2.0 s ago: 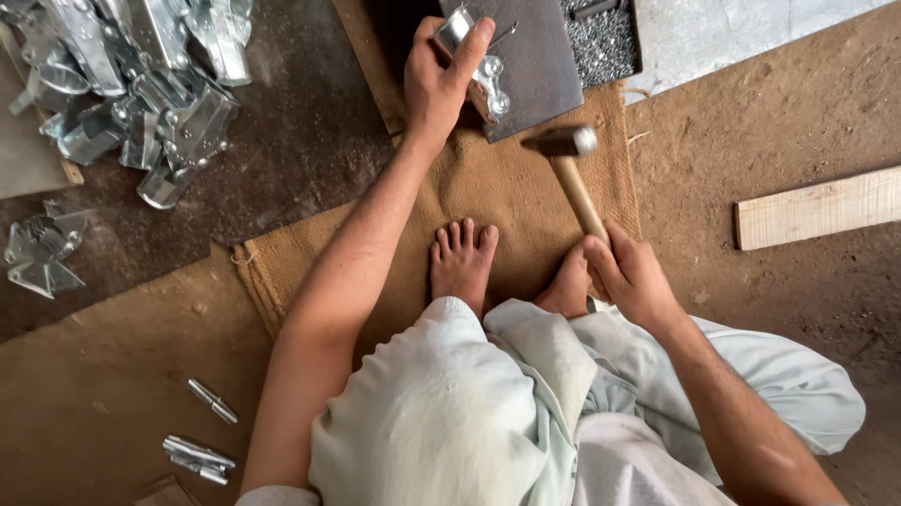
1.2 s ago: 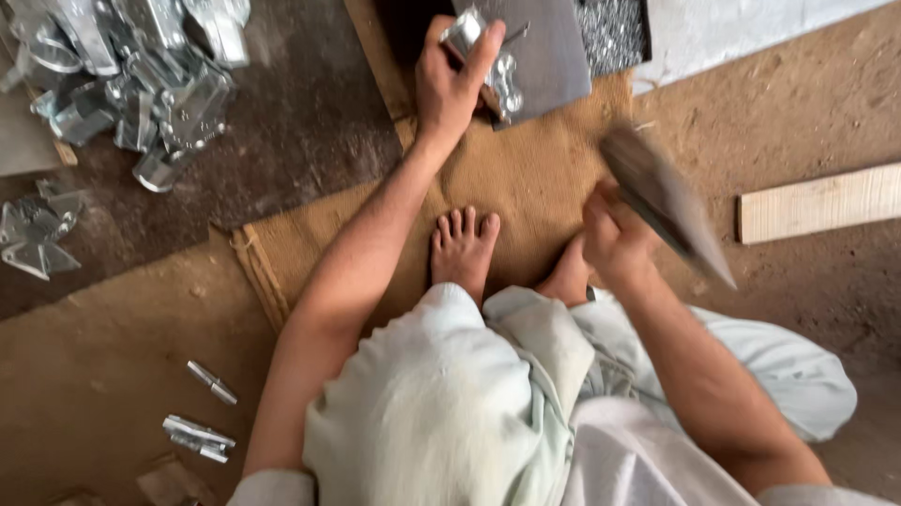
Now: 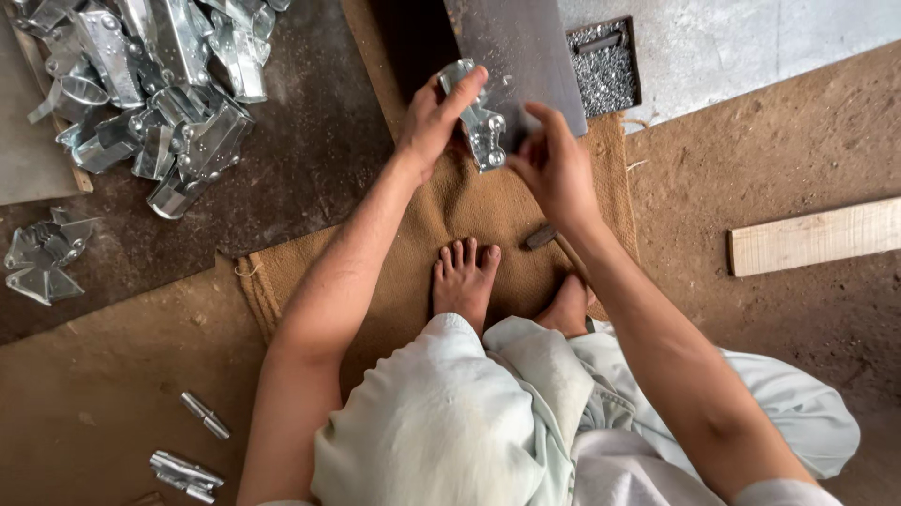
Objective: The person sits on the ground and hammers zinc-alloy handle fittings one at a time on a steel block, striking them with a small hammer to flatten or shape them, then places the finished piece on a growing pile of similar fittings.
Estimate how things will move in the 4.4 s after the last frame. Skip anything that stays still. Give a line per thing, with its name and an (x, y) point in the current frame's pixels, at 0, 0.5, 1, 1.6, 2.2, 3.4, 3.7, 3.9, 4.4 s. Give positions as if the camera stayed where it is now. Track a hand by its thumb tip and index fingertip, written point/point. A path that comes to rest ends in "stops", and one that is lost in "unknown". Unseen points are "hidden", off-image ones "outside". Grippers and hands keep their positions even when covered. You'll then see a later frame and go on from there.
small wooden-handled hammer: (566, 253) (575, 252) (556, 175) (625, 178) (569, 249) (547, 257) stops
shiny metal handle fitting: (476, 117) (485, 123) (489, 122) (498, 119) (535, 15) hidden hidden hidden hidden
shiny metal handle fitting: hidden hidden hidden hidden hidden (275, 160) (350, 185) (379, 215) (461, 227)
small bunch of metal fittings: hidden hidden hidden hidden hidden (205, 194) (262, 197) stops
left hand: (475, 83)/(476, 92) (497, 94)/(481, 102) (499, 96)/(483, 101) (499, 88)/(483, 103) outside/(520, 21) (289, 178)/(260, 165) (369, 203)/(343, 194) (373, 205)/(379, 188) (481, 236)/(448, 226)
right hand: (506, 162)/(529, 122) (599, 293)/(603, 306) (572, 224)/(589, 237) (598, 238)/(616, 245) (576, 271)/(585, 287) (528, 229)/(525, 219) (511, 179)/(512, 169) (494, 169)/(497, 156) (503, 188)/(508, 159)

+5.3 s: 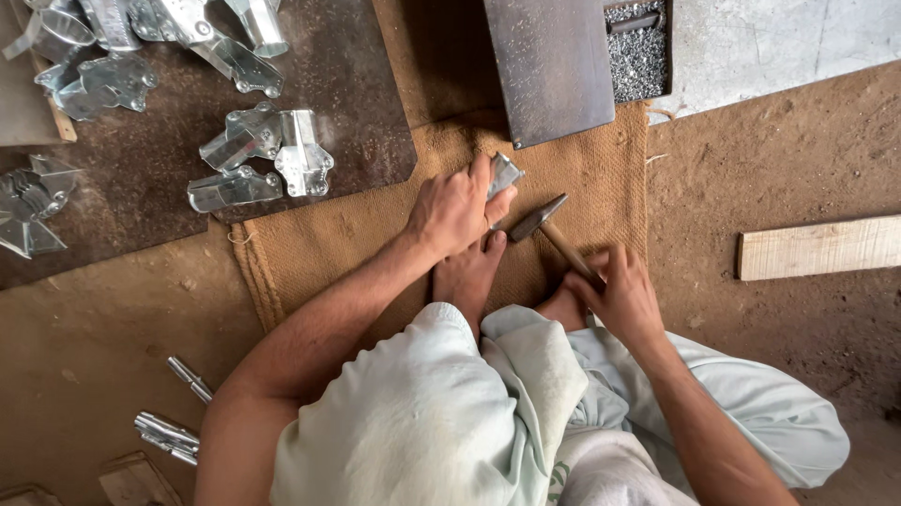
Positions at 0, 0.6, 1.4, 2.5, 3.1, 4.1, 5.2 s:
small wooden-handled hammer: (566, 250) (614, 236) (623, 235) (583, 243) (572, 255) (606, 252) (589, 202)
shiny metal handle fitting: (498, 179) (512, 151) (508, 153) (483, 189) (473, 199) (492, 149) (510, 152)
left hand: (514, 189)/(485, 180) (517, 162)/(489, 154) (519, 161)/(489, 141) (498, 176)/(486, 136) (479, 196)/(470, 189) (512, 168)/(493, 152) (534, 170)/(507, 159)
right hand: (575, 270)/(605, 250) (607, 271)/(620, 278) (619, 279)/(637, 276) (595, 267)/(608, 274) (552, 195)/(549, 186) (602, 295)/(620, 294) (598, 262)/(623, 211)

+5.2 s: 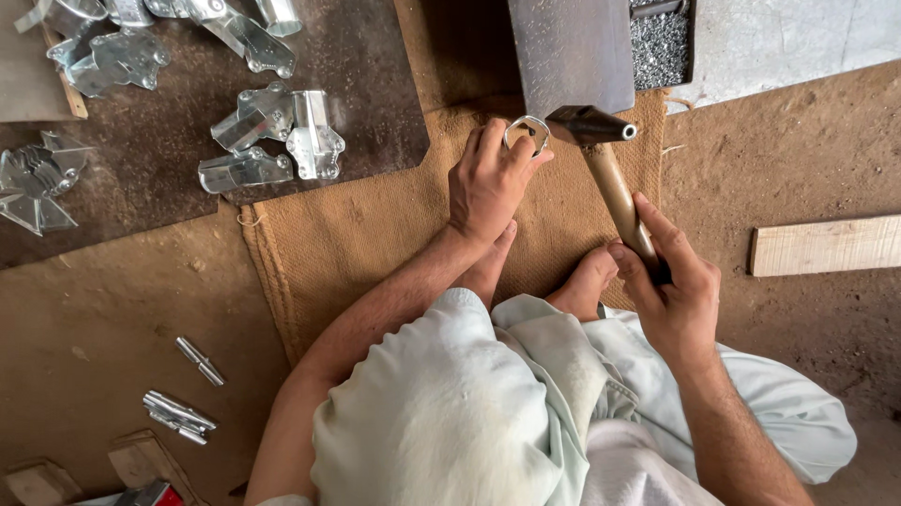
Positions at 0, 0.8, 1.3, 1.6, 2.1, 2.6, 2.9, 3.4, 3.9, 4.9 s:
small wooden-handled hammer: (614, 187) (623, 197) (644, 175) (625, 176) (615, 238) (657, 233) (657, 233) (657, 233) (657, 233) (628, 216)
shiny metal handle fitting: (527, 138) (530, 141) (528, 137) (525, 135) (475, 179) (505, 194) (503, 190) (503, 141) (498, 220) (533, 77)
left hand: (550, 157)/(524, 144) (546, 150)/(526, 141) (548, 152)/(521, 148) (547, 149)/(522, 136) (478, 179)/(473, 158) (505, 192)/(503, 190) (515, 196)/(505, 187) (508, 172)/(501, 164) (508, 241)/(500, 207) (555, 99)/(544, 72)
right hand: (614, 251)/(643, 199) (625, 242)/(649, 192) (632, 241)/(653, 193) (619, 235)/(631, 183) (604, 267)/(609, 276) (529, 234)/(544, 208) (516, 211)/(513, 202) (509, 188)/(504, 171) (530, 231)/(534, 196) (617, 273)/(634, 275)

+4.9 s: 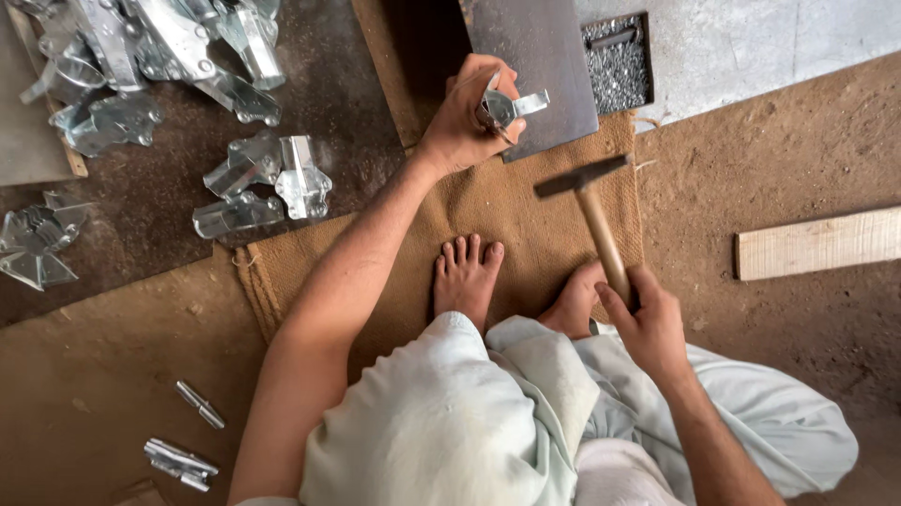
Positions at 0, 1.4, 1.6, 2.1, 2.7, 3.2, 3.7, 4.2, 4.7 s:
small wooden-handled hammer: (600, 232) (577, 256) (566, 250) (566, 250) (586, 208) (599, 208) (566, 186) (577, 209) (674, 195)
shiny metal handle fitting: (503, 110) (474, 135) (472, 139) (479, 139) (482, 137) (485, 142) (484, 140) (490, 145) (481, 144)
left hand: (525, 128)/(512, 105) (485, 144)/(476, 137) (486, 149)/(474, 144) (496, 155)/(487, 153) (488, 153)/(478, 143) (492, 160)/(483, 145) (493, 158)/(488, 145) (498, 154)/(490, 144) (490, 158)/(485, 147)
right hand: (602, 287)/(618, 288) (581, 244)/(575, 238) (550, 192)/(549, 185) (541, 212)/(565, 173) (604, 270)/(605, 290) (588, 232)/(601, 243) (587, 240)/(590, 253) (577, 236)/(592, 239) (632, 262)/(623, 273)

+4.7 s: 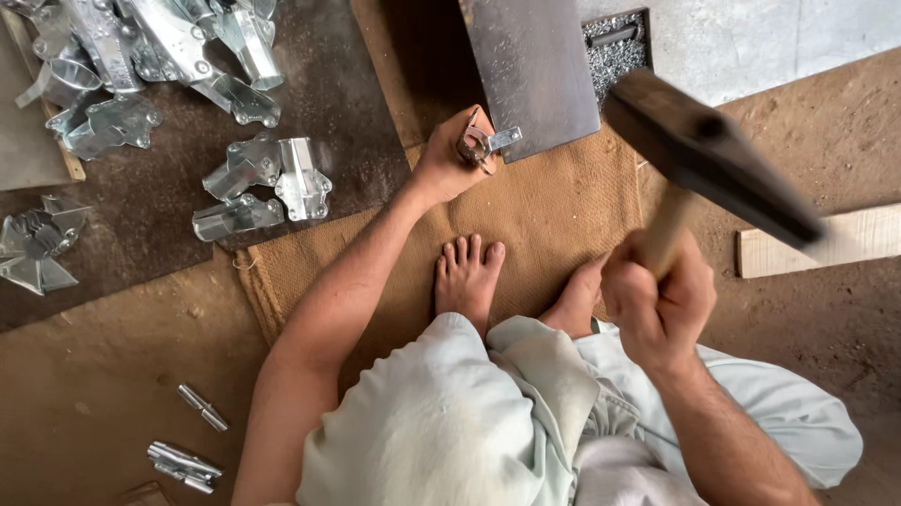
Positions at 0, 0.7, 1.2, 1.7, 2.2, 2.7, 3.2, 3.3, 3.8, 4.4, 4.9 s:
small wooden-handled hammer: (679, 197) (572, 256) (572, 256) (568, 252) (565, 249) (562, 246) (574, 259) (569, 251) (583, 260) (595, 223) (567, 199)
shiny metal handle fitting: (480, 143) (419, 141) (437, 162) (512, 210) (528, 223) (507, 118) (496, 139) (475, 156) (464, 190) (489, 173) (491, 171)
left hand: (490, 157)/(484, 146) (433, 168)/(439, 166) (439, 194)/(455, 194) (517, 260)/(504, 223) (531, 269)/(508, 221) (509, 147)/(485, 98) (498, 165)/(478, 112) (480, 172)/(471, 126) (448, 160)/(474, 152) (505, 186)/(492, 158) (505, 185)/(492, 155)
right hand: (635, 265)/(626, 276) (567, 233)/(603, 184) (499, 205)/(528, 133) (523, 235)/(518, 180) (542, 238)/(522, 197) (576, 263)/(578, 263) (604, 240)/(599, 244) (590, 260)/(606, 257) (591, 296)/(611, 287) (585, 274)/(600, 259) (577, 244)/(588, 197)

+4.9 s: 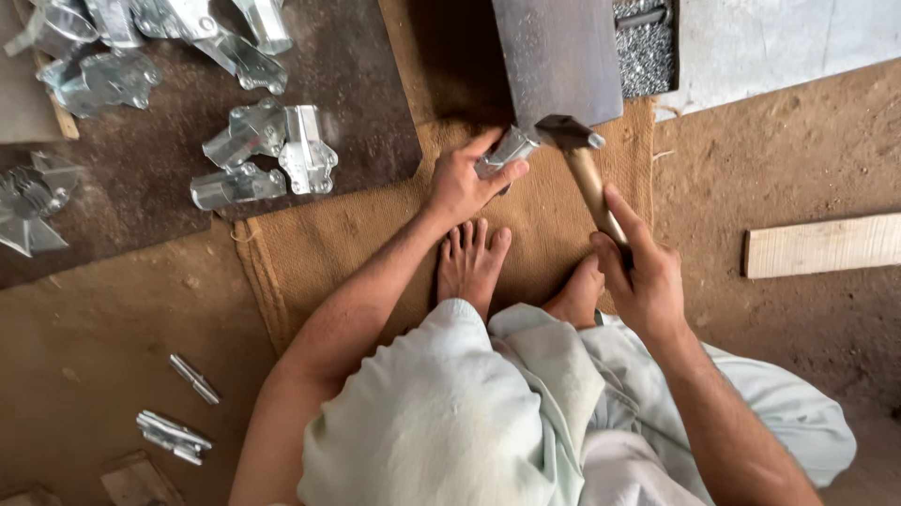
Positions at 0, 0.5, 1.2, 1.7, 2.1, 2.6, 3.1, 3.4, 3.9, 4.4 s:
small wooden-handled hammer: (590, 186) (584, 245) (581, 241) (581, 241) (581, 241) (596, 207) (606, 174) (602, 168) (650, 176) (589, 248)
shiny metal handle fitting: (507, 153) (480, 182) (512, 74) (516, 44) (534, 80) (536, 92) (540, 98) (544, 93) (552, 89) (540, 110)
left hand: (522, 169)/(509, 137) (500, 174)/(480, 130) (457, 69)/(459, 71) (512, 71)/(513, 3) (528, 110)/(525, 45) (531, 123)/(538, 66) (530, 129)/(541, 75) (533, 128)/(545, 69) (543, 122)/(552, 65) (533, 136)/(540, 81)
right hand: (594, 234)/(611, 185) (608, 272)/(609, 264) (588, 204)/(582, 192) (561, 115)/(561, 108) (594, 213)/(612, 196) (618, 256)/(611, 280) (616, 217)/(608, 245) (612, 214)/(604, 242) (624, 231)/(631, 239) (603, 263)/(604, 285)

